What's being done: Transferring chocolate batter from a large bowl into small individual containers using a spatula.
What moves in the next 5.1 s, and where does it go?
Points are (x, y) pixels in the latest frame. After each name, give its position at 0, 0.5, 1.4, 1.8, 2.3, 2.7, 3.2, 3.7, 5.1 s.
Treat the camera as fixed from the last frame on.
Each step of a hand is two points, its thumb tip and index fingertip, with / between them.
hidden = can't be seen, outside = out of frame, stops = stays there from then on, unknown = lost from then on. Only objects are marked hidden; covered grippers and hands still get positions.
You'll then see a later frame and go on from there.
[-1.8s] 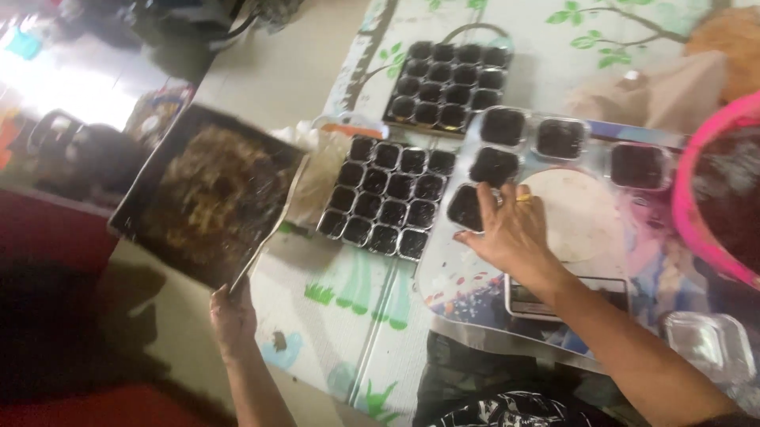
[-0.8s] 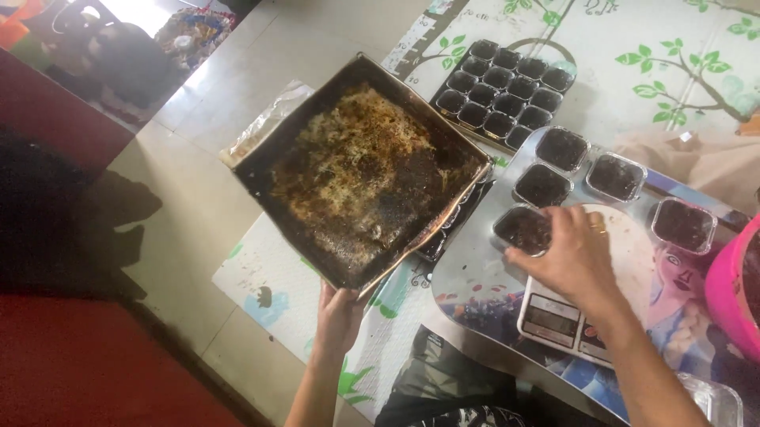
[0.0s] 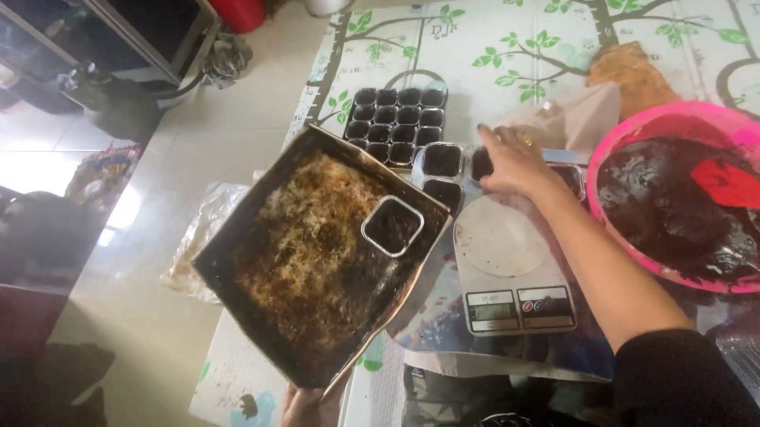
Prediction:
stained square baking tray: (321, 255) (356, 250) (317, 250) (312, 248) (313, 246) (313, 256) (323, 253) (338, 249) (304, 241)
batter-filled foil cup: (393, 225) (451, 201) (420, 183) (355, 171) (354, 168) (349, 176) hidden hidden (326, 202)
batter-filled foil cup: (484, 164) (475, 130) (361, 200) (352, 194) (351, 186) (356, 199) hidden hidden (353, 182)
batter-filled foil cup: (442, 195) (442, 195) (442, 197) (453, 181) (370, 241) (384, 261) (395, 261) (411, 258) (376, 241)
batter-filled foil cup: (442, 160) (442, 160) (442, 160) (442, 160) (442, 160) (447, 164) (356, 202) (372, 234) (336, 225)
batter-filled foil cup: (568, 180) (568, 180) (568, 180) (568, 180) (568, 180) (568, 180) (568, 180) (568, 180) (461, 168)
left hand: (320, 398)/(311, 357) (333, 393)/(324, 343) (306, 387)/(298, 352) (328, 377)/(305, 333) (348, 368)/(314, 327) (342, 381)/(305, 335) (357, 380)/(317, 332) (361, 382)/(329, 332) (344, 358)/(305, 321)
right hand: (489, 182)/(483, 125) (456, 158)/(486, 76) (460, 210)/(454, 177) (450, 202)/(471, 164) (358, 271)/(373, 212) (441, 186)/(447, 126) (347, 208)/(359, 152) (347, 204)/(350, 172) (455, 202)/(468, 145)

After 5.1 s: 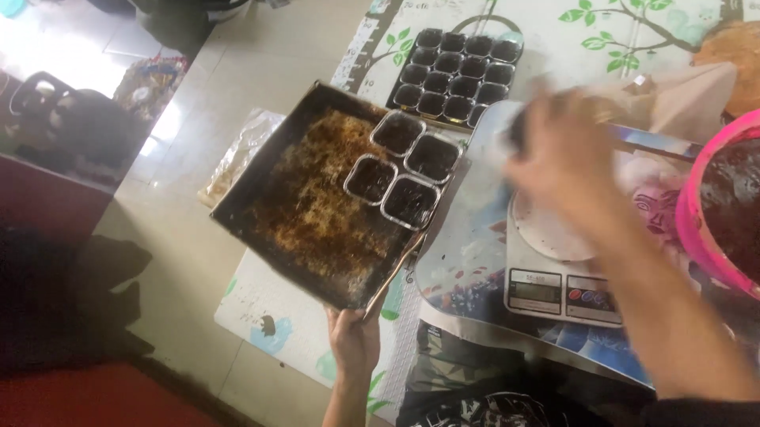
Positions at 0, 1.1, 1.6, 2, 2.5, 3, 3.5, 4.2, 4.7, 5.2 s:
stained square baking tray: (336, 193) (354, 198) (362, 184) (365, 191) stops
batter-filled foil cup: (432, 157) (407, 163) (418, 151) (449, 151) stops
batter-filled foil cup: (397, 133) (383, 152) (395, 139) (418, 146) stops
batter-filled foil cup: (410, 202) (398, 190) (412, 179) (437, 180) stops
batter-filled foil cup: (370, 179) (376, 182) (389, 171) (405, 180) stops
batter-filled foil cup: (522, 130) (393, 217) (405, 205) (424, 209) stops
silver foil cup: (711, 344) (711, 344) (711, 344) (711, 344) (711, 344) (711, 344) (711, 344) (687, 350) (707, 342) (643, 257)
left hand: (364, 317)/(327, 274) (399, 261)/(385, 254) (393, 242)/(393, 253) (378, 252)/(367, 252) (504, 289)/(519, 264) (635, 298)/(640, 295) (652, 305)/(666, 291) (658, 305)/(648, 288) (635, 295)/(641, 289) (608, 223)/(606, 208)
right hand: (508, 170)/(536, 104) (567, 264)/(592, 201) (592, 259)/(620, 214) (756, 342)/outside outside outside outside outside outside outside

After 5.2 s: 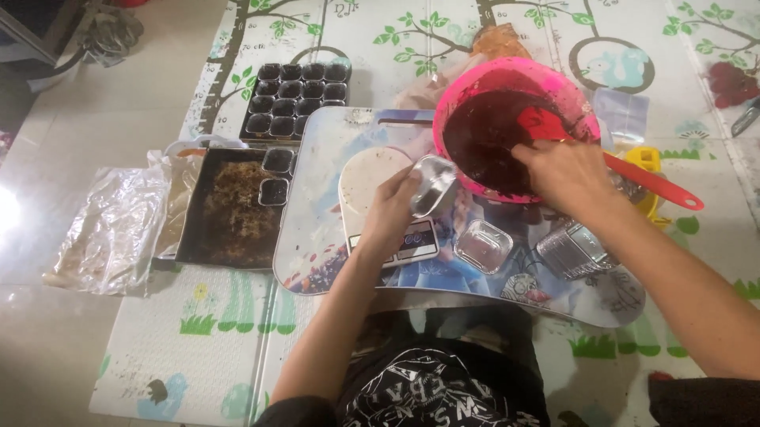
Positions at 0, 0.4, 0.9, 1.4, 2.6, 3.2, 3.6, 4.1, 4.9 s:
silver foil cup: (431, 186) (469, 173) (426, 162) (429, 174) (480, 162) (466, 115) (457, 111) (466, 121) (469, 121)
metal spoon: hidden hidden (509, 175) (557, 102) (515, 173) (511, 156) (519, 145) (551, 138) (585, 132)
left hand: (414, 173)/(419, 167) (449, 155)/(450, 148) (409, 152)/(406, 151) (418, 174)/(431, 156) (445, 163)/(469, 139) (437, 90)/(471, 96) (428, 83)/(459, 91) (435, 90)/(464, 107) (438, 83)/(471, 94)
right hand: (537, 165)/(520, 156) (523, 178)/(507, 175) (535, 173)/(518, 169) (598, 113)/(584, 106) (527, 207)/(526, 190) (508, 159)/(507, 140) (512, 152)/(508, 140) (547, 154)/(537, 134) (595, 157)/(571, 129)

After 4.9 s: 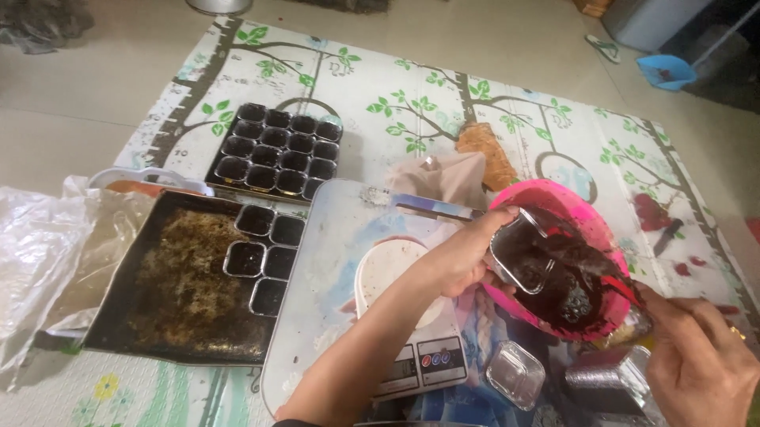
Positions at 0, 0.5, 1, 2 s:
silver foil cup: (524, 250) (530, 257) (531, 252) (534, 262)
metal spoon: (600, 266) (587, 265) (602, 269) (609, 298)
left hand: (510, 211)/(533, 224) (519, 217)/(540, 221) (513, 214)/(537, 213) (522, 223)/(548, 230)
right hand: (670, 326)/(650, 293) (646, 297)/(620, 272) (661, 314)/(640, 291) (641, 339)/(620, 307)

